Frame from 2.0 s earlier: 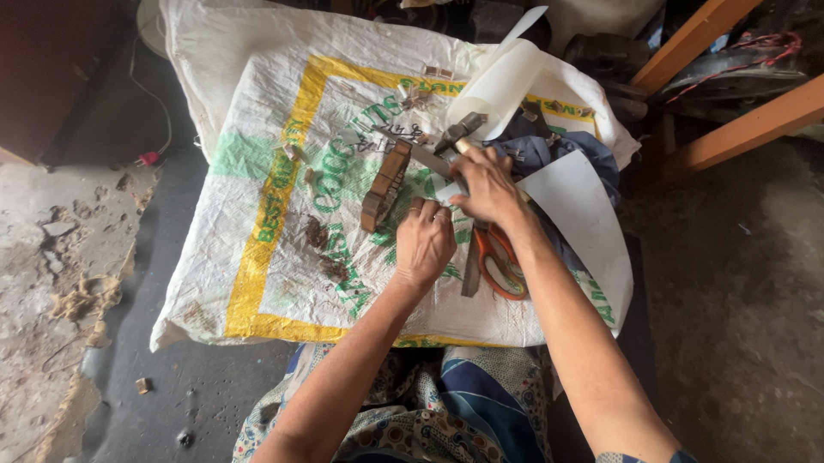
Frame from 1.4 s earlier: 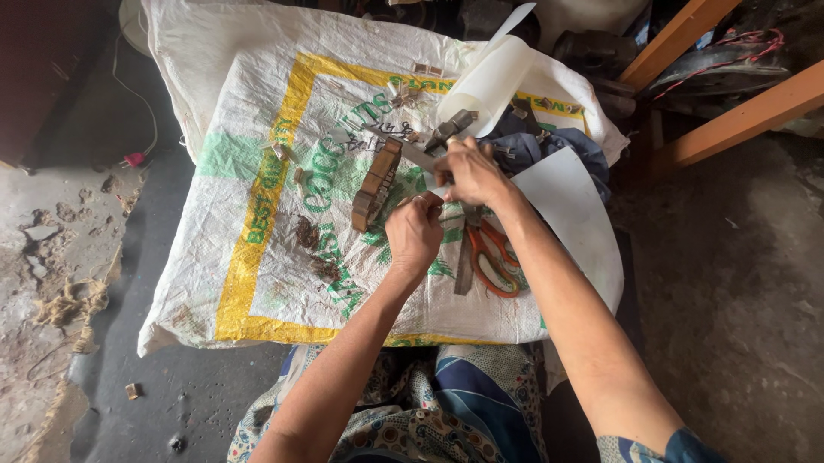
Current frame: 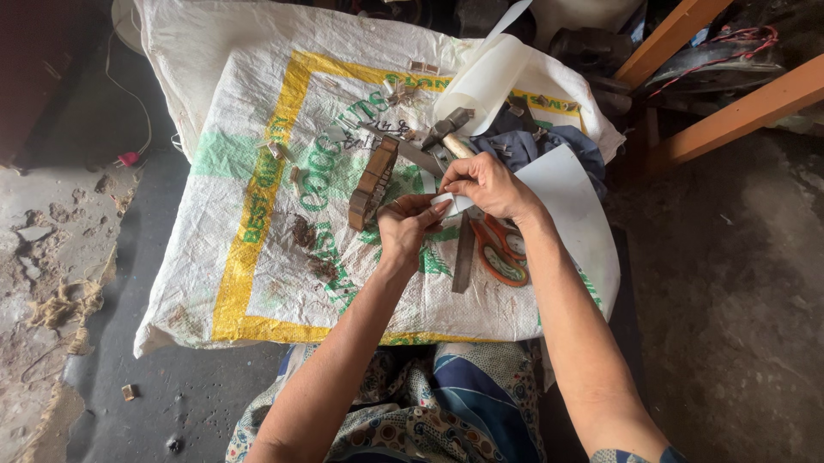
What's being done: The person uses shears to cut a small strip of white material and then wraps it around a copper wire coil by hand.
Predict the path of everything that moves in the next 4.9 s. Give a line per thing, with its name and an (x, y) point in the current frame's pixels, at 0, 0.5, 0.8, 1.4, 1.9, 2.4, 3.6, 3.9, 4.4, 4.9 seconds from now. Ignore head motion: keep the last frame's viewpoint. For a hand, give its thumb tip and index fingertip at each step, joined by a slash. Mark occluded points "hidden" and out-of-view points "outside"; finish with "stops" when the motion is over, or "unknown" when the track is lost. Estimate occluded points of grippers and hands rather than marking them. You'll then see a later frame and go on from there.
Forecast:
orange-handled shears: (487, 237) (487, 237) (487, 237) (487, 237) (488, 237) (483, 246) (503, 274) (505, 279) (468, 249) (469, 240)
narrow white insulation strip: (453, 202) (485, 193) (485, 197) (478, 188) (466, 186) (459, 183) (451, 168) (449, 167) (458, 170) (459, 173)
left hand: (440, 205)/(437, 201) (443, 201)/(437, 200) (445, 206)/(443, 203) (438, 205)/(439, 204) (431, 198)/(427, 204) (428, 192)/(428, 198) (422, 183)/(421, 193) (422, 181)/(420, 191) (426, 185)/(426, 193) (429, 187)/(427, 194)
right hand: (448, 189)/(448, 190) (466, 211)/(468, 224) (460, 206)/(459, 203) (452, 204)/(452, 200) (491, 251)/(502, 222) (499, 265)/(501, 232) (529, 287)/(508, 261) (531, 298)/(511, 272) (504, 249)/(475, 236) (493, 243)/(474, 229)

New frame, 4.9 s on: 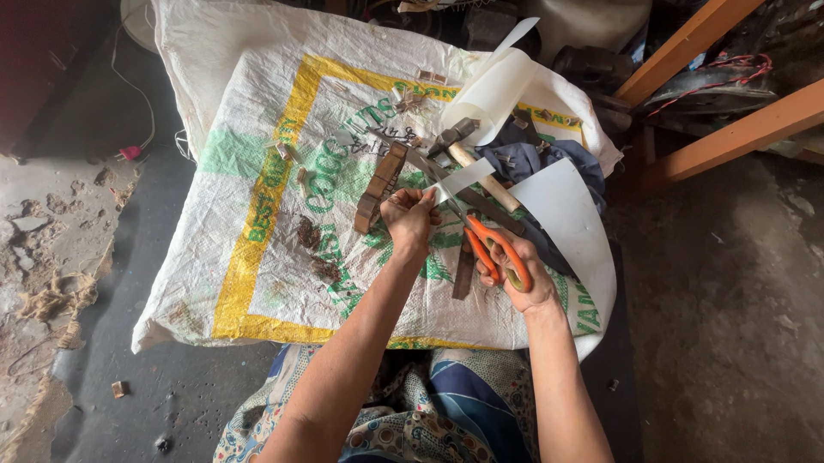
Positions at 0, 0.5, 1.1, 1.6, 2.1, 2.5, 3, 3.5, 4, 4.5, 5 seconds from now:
narrow white insulation strip: (462, 179) (461, 180) (466, 177) (462, 181) (462, 184) (463, 186) (467, 188) (467, 188) (458, 195) (469, 202) (474, 200)
left hand: (432, 191)/(430, 198) (432, 190)/(430, 198) (433, 191)/(432, 198) (432, 191)/(432, 199) (434, 193)/(432, 201) (436, 194)/(434, 202) (420, 217)/(424, 199) (441, 202)/(442, 178) (440, 208)/(438, 212) (453, 202)/(447, 203) (447, 202)/(445, 204)
right hand: (495, 245)/(476, 232) (491, 249)/(471, 237) (488, 255)/(474, 240) (490, 257)/(475, 249) (487, 255)/(473, 243) (483, 248)/(471, 240) (500, 247)/(490, 236) (483, 252)/(487, 219) (464, 200)/(463, 177) (476, 194)/(470, 193) (471, 193)/(472, 177)

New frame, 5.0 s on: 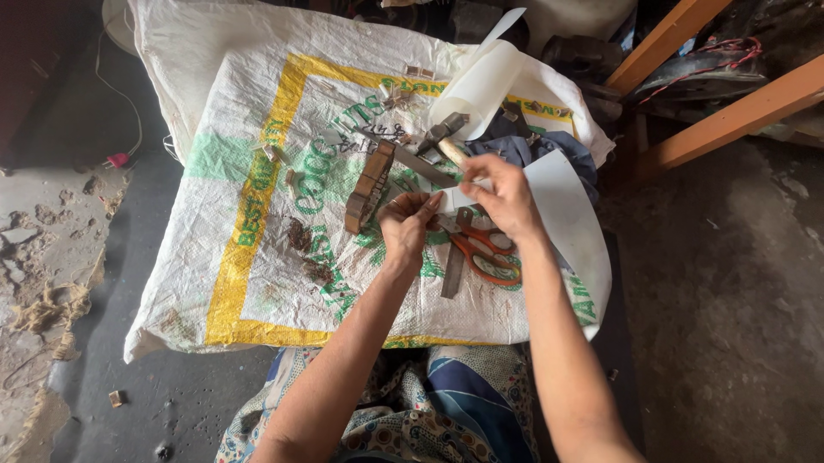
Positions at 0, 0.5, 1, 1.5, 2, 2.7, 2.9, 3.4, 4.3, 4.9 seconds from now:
orange-handled shears: (469, 243) (469, 243) (469, 243) (469, 243) (465, 246) (479, 263) (504, 274) (495, 278) (471, 248) (467, 237)
narrow white insulation strip: (463, 194) (469, 192) (467, 190) (460, 191) (445, 187) (442, 185) (438, 183) (432, 181) (442, 184) (440, 184)
left hand: (436, 197)/(435, 199) (441, 201)/(439, 204) (439, 202)/(438, 202) (436, 203)/(435, 207) (425, 194)/(422, 202) (421, 192)/(420, 199) (418, 192)/(416, 200) (413, 191)/(412, 200) (421, 193)/(419, 201) (420, 193)/(418, 200)
right hand: (459, 187)/(460, 171) (455, 205)/(457, 198) (453, 205)/(456, 200) (448, 206)/(451, 198) (494, 265)/(485, 237) (501, 288)/(494, 253) (512, 301)/(508, 268) (504, 293)/(500, 282) (489, 259)/(471, 252) (481, 245)/(466, 239)

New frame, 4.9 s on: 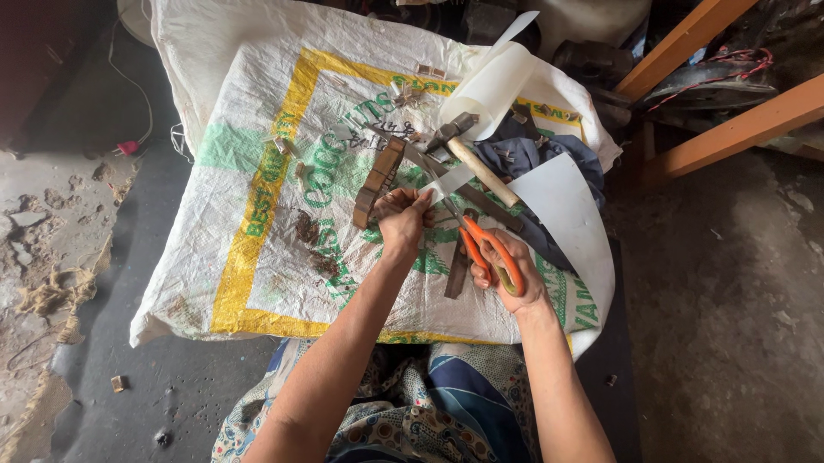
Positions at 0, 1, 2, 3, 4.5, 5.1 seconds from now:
orange-handled shears: (475, 234) (474, 240) (491, 221) (487, 228) stops
narrow white insulation strip: (449, 181) (451, 183) (448, 178) (462, 193) (458, 192) (455, 192)
left hand: (429, 190)/(426, 197) (430, 192)/(428, 198) (416, 222)/(416, 197) (442, 202)/(432, 193) stops
right hand: (488, 243)/(473, 237) (485, 256)/(476, 249) (489, 241)/(500, 217) (469, 183)/(470, 173) (459, 200)/(464, 195) (456, 202)/(461, 195)

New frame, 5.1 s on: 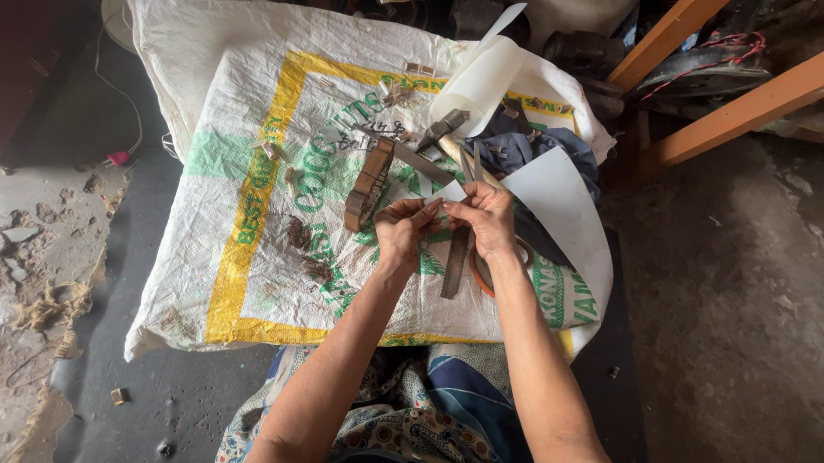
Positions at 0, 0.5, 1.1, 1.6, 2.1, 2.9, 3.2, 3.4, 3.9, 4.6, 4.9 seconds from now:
orange-handled shears: (482, 229) (485, 229) (483, 235) (497, 253) (488, 255) (480, 240) (478, 240) stops
right hand: (449, 205)/(454, 197) (485, 249)/(498, 218) (495, 272)/(503, 229) (508, 285)/(504, 246) (516, 281)/(486, 259) (498, 254)/(474, 237) (500, 251)/(473, 238) (499, 252)/(472, 237) (491, 260)/(473, 247) (484, 257)/(474, 250) (477, 257)/(473, 245)

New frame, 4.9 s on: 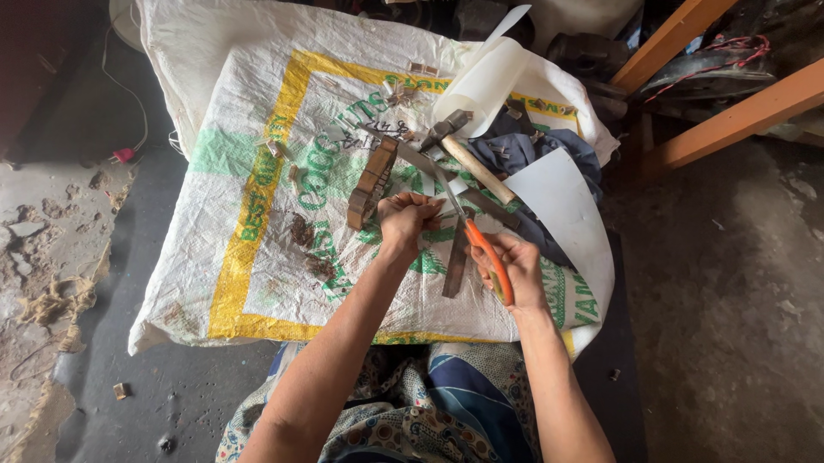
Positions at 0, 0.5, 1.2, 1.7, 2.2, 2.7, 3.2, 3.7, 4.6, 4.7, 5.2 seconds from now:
orange-handled shears: (475, 237) (482, 218) stops
small white insulation piece: (438, 201) (415, 219) (392, 228) (391, 232) (396, 235) (407, 227) (416, 231) (422, 220) (432, 200) (432, 192) (439, 194)
left hand: (440, 199)/(435, 203) (416, 234)/(413, 203) (391, 251)/(382, 213) (389, 249)/(379, 216) (393, 245)/(385, 224) (408, 246)/(406, 220) (398, 230)/(397, 205) (386, 237)/(387, 225) (424, 193)/(424, 177) (428, 191)/(421, 178) (431, 195)/(431, 192)
right hand: (478, 252)/(475, 241) (496, 235)/(498, 207) (405, 204)/(400, 189) (404, 203)/(395, 196) (414, 244)/(404, 229) (434, 215)/(413, 209) (424, 223)/(422, 199) (406, 279)/(407, 234) (443, 210)/(446, 189) (438, 199)/(441, 184) (438, 200)/(439, 190)

